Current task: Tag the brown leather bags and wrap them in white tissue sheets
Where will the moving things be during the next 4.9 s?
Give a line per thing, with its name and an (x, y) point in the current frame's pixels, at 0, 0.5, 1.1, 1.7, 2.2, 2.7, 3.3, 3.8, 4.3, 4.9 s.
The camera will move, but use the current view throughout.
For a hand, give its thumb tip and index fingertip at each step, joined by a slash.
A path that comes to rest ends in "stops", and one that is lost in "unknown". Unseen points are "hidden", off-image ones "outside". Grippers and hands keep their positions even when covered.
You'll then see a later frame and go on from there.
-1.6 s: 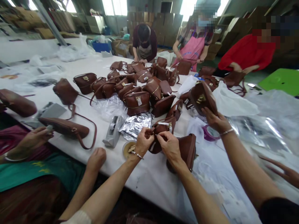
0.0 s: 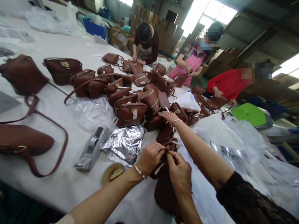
brown leather bag: (163, 159) (166, 158) (166, 157) (168, 156) (164, 161) (172, 155) (173, 150) (174, 151) stops
left hand: (163, 149)/(165, 151) (165, 155)/(165, 158) (166, 160)/(165, 163) (167, 164)/(165, 167) (164, 169)/(165, 169) (172, 157)/(176, 155) (171, 150)/(176, 147) (171, 149)/(176, 146) (172, 150)/(177, 148) (176, 153)/(178, 153)
right hand: (169, 153)/(166, 153) (170, 158)/(166, 157) (172, 163)/(169, 161) (174, 168)/(169, 165) (171, 173)/(166, 172) (179, 161)/(179, 160) (179, 153)/(180, 154) (181, 153)/(181, 153) (180, 153)/(182, 154) (180, 156)/(183, 156)

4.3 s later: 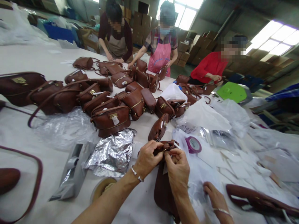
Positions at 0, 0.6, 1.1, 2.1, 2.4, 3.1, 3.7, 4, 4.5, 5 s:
brown leather bag: (164, 149) (165, 151) (164, 151) (162, 149) (163, 149) (151, 175) stops
paper hang tag: (166, 170) (163, 171) (163, 170) (163, 171) (171, 184) (169, 206) (147, 222) (145, 221) outside (148, 221)
left hand: (160, 151)/(163, 147) (163, 153)/(165, 153) (162, 151)/(161, 155) (158, 150)/(160, 154) (164, 157)/(165, 162) (154, 177)/(155, 182) (139, 202)/(139, 209) (139, 215)/(139, 221) (145, 220)/outside (144, 217)/(144, 223)
right hand: (167, 152)/(170, 151) (167, 156)/(172, 154) (167, 155)/(170, 152) (166, 151)/(170, 144) (173, 160)/(173, 155) (167, 185)/(165, 184) (151, 205)/(153, 196) (151, 214)/(150, 209) outside/(152, 220) outside/(148, 217)

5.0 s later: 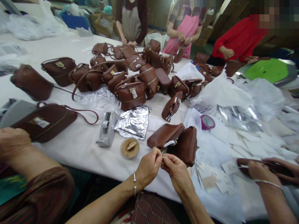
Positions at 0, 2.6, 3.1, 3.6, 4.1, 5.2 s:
brown leather bag: (131, 95) (131, 95) (131, 95) (151, 123) (163, 152) (165, 154)
paper hang tag: hidden hidden hidden hidden (221, 185) (209, 178)
left hand: (160, 155)/(160, 159) (132, 97)/(129, 92) (127, 96)/(121, 93) (141, 131)/(135, 125) (155, 164)/(149, 150) (168, 196)/(168, 192)

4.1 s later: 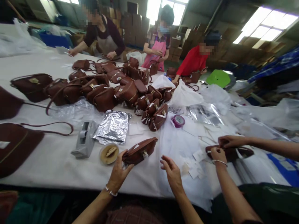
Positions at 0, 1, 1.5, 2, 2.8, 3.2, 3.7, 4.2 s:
paper hang tag: (185, 168) (183, 168) (185, 165) (195, 161) (163, 188) (156, 196) (144, 214) (136, 182)
left hand: (131, 162)/(126, 151) (145, 191)/(146, 188) (158, 195)/(163, 188) (158, 192)/(161, 187) (164, 173)/(161, 173) (160, 174)/(161, 178) (145, 189)/(146, 187) (126, 162)/(126, 158)
right hand: (165, 161)/(164, 157) (183, 163)/(182, 166) (187, 162)/(185, 159) (198, 160)/(197, 164) (166, 184)/(165, 185) (158, 166)/(155, 167) (151, 165)/(149, 163) (134, 171)/(134, 171)

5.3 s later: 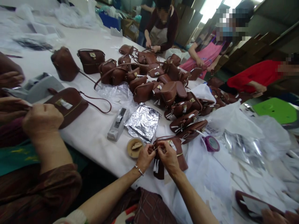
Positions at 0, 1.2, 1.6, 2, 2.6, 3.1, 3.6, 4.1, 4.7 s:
paper hang tag: (172, 146) (180, 139) (181, 139) (181, 139) (181, 152) (178, 155) (178, 155) (178, 155) (168, 148)
left hand: (155, 151)/(154, 148) (158, 148)/(155, 145) (164, 150)/(162, 147) (166, 150)/(165, 148) (159, 149)/(158, 149) (156, 152)/(154, 155) (154, 153)/(155, 155) (154, 152)/(153, 155) (159, 148)/(158, 150)
right hand: (160, 148)/(158, 145) (160, 145)/(156, 141) (166, 145)/(166, 142) (169, 147)/(168, 138) (178, 128)/(169, 123) (183, 135)/(171, 133) (158, 151)/(154, 145) (157, 150)/(154, 146) (168, 159)/(165, 146)

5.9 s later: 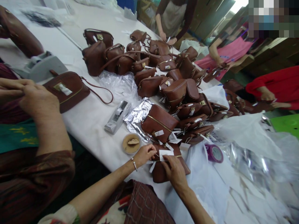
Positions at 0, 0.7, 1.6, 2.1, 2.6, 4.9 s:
brown leather bag: (169, 164) (169, 165) (170, 166) (168, 147) (171, 157) (161, 168)
paper hang tag: (166, 155) (167, 149) (161, 152) (156, 150) (161, 154) (157, 150)
left hand: (156, 152)/(155, 154) (156, 153)/(156, 155) (155, 153)/(156, 156) (154, 155)/(156, 156) (154, 157)/(156, 158) (144, 140)/(140, 141)
right hand: (163, 161)/(161, 156) (162, 156)/(159, 156) (159, 152)/(163, 153) unknown

